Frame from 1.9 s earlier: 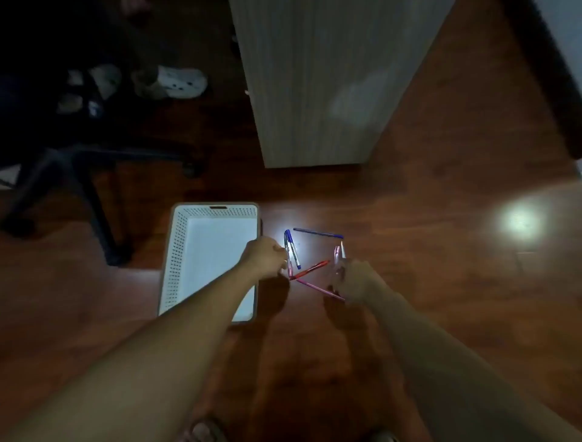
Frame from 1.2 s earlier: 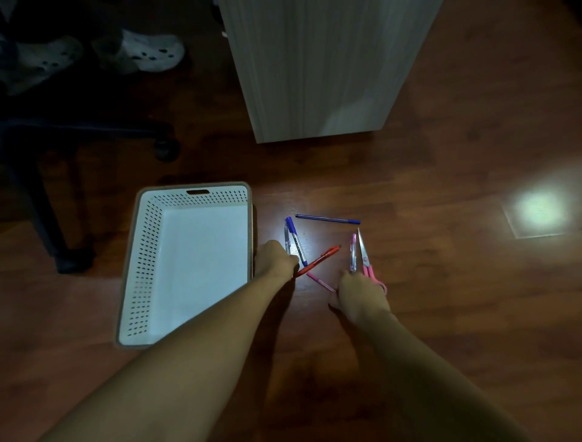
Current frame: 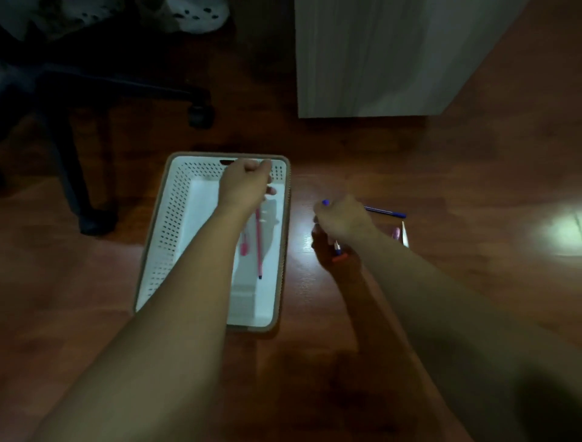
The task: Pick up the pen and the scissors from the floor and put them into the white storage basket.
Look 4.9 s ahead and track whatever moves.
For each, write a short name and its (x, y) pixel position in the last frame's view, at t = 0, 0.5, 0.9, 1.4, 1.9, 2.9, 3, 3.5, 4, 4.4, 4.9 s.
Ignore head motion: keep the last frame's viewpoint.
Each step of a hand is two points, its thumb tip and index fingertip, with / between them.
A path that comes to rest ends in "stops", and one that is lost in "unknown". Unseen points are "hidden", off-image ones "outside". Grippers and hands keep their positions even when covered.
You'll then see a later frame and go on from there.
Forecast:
white storage basket: (216, 241) (216, 241) (216, 241) (216, 241) (216, 241) (216, 241) (216, 241) (216, 241) (267, 231) (279, 226) (292, 226)
clear pen with blue cap: (333, 228) (336, 226) (336, 195) (247, 227) (263, 233) stops
red pen: (344, 256) (355, 264) (347, 225) (263, 217) (263, 224) (265, 240) stops
clear pen with light pink cap: (397, 235) (397, 235) (397, 235) (397, 235) (397, 235) (368, 214) (348, 189) (238, 209) hidden hidden hidden
pink-handled scissors: (405, 237) (405, 237) (405, 237) (405, 237) (405, 237) (388, 240) (365, 226) (259, 233) (309, 240) stops
thin dark blue pen: (379, 211) (379, 211) (379, 211) (379, 211) (379, 211) (379, 211) (379, 211) (379, 211) (379, 211) (375, 216) (383, 182)
left hand: (266, 161)/(271, 172) (336, 227)/(326, 222) (335, 190)/(321, 198) (252, 222)/(246, 224) (332, 189)/(330, 202) (376, 209)/(364, 214) (357, 183)/(346, 192) (241, 199)/(234, 209) (209, 190)/(192, 178) (224, 200)/(215, 193) (233, 197)/(225, 194)
right hand: (319, 207)/(320, 229) (363, 254)/(366, 270) (346, 213)/(348, 236) (250, 213)/(267, 214) (371, 204)/(382, 220) (380, 232)/(386, 253) (354, 214)/(357, 238) (268, 203)/(279, 193) (323, 194)/(333, 187) (379, 220)/(384, 211) (379, 181)/(377, 198)

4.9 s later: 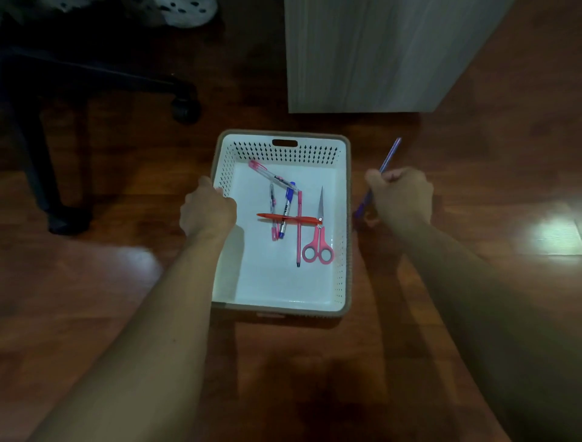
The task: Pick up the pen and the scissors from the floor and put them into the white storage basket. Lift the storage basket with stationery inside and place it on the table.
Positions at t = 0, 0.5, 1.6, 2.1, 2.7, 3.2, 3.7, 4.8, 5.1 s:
white storage basket: (282, 223) (290, 222) (302, 133) hidden hidden hidden hidden hidden hidden
thin dark blue pen: (378, 177) (338, 196) (362, 162) stops
left hand: (220, 193)/(211, 190) (228, 192)/(220, 192) (175, 62)/(202, 58) unknown
right hand: (374, 176)/(372, 193) (321, 194)/(338, 194) (418, 154)/(417, 145) unknown

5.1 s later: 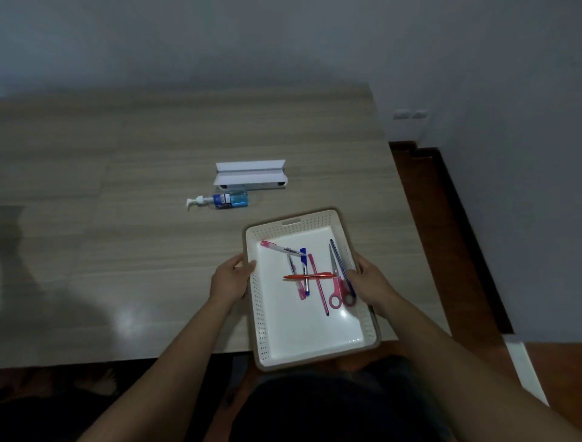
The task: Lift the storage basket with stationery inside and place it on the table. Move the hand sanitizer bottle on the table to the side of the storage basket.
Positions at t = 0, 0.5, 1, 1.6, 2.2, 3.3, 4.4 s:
white storage basket: (307, 287) (285, 260) (286, 253) (289, 232) (295, 207) stops
left hand: (256, 261)/(250, 256) (239, 271)/(238, 270) (245, 267)/(236, 268) (231, 249)/(237, 248) (242, 235)/(251, 230) (200, 203)/(195, 200) (216, 188)/(205, 183)
right hand: (346, 269)/(341, 249) (341, 258)/(343, 250) (333, 263)/(343, 249) (336, 225)/(352, 219) (322, 200)/(331, 193) (223, 201)/(228, 194) (285, 175)/(284, 173)

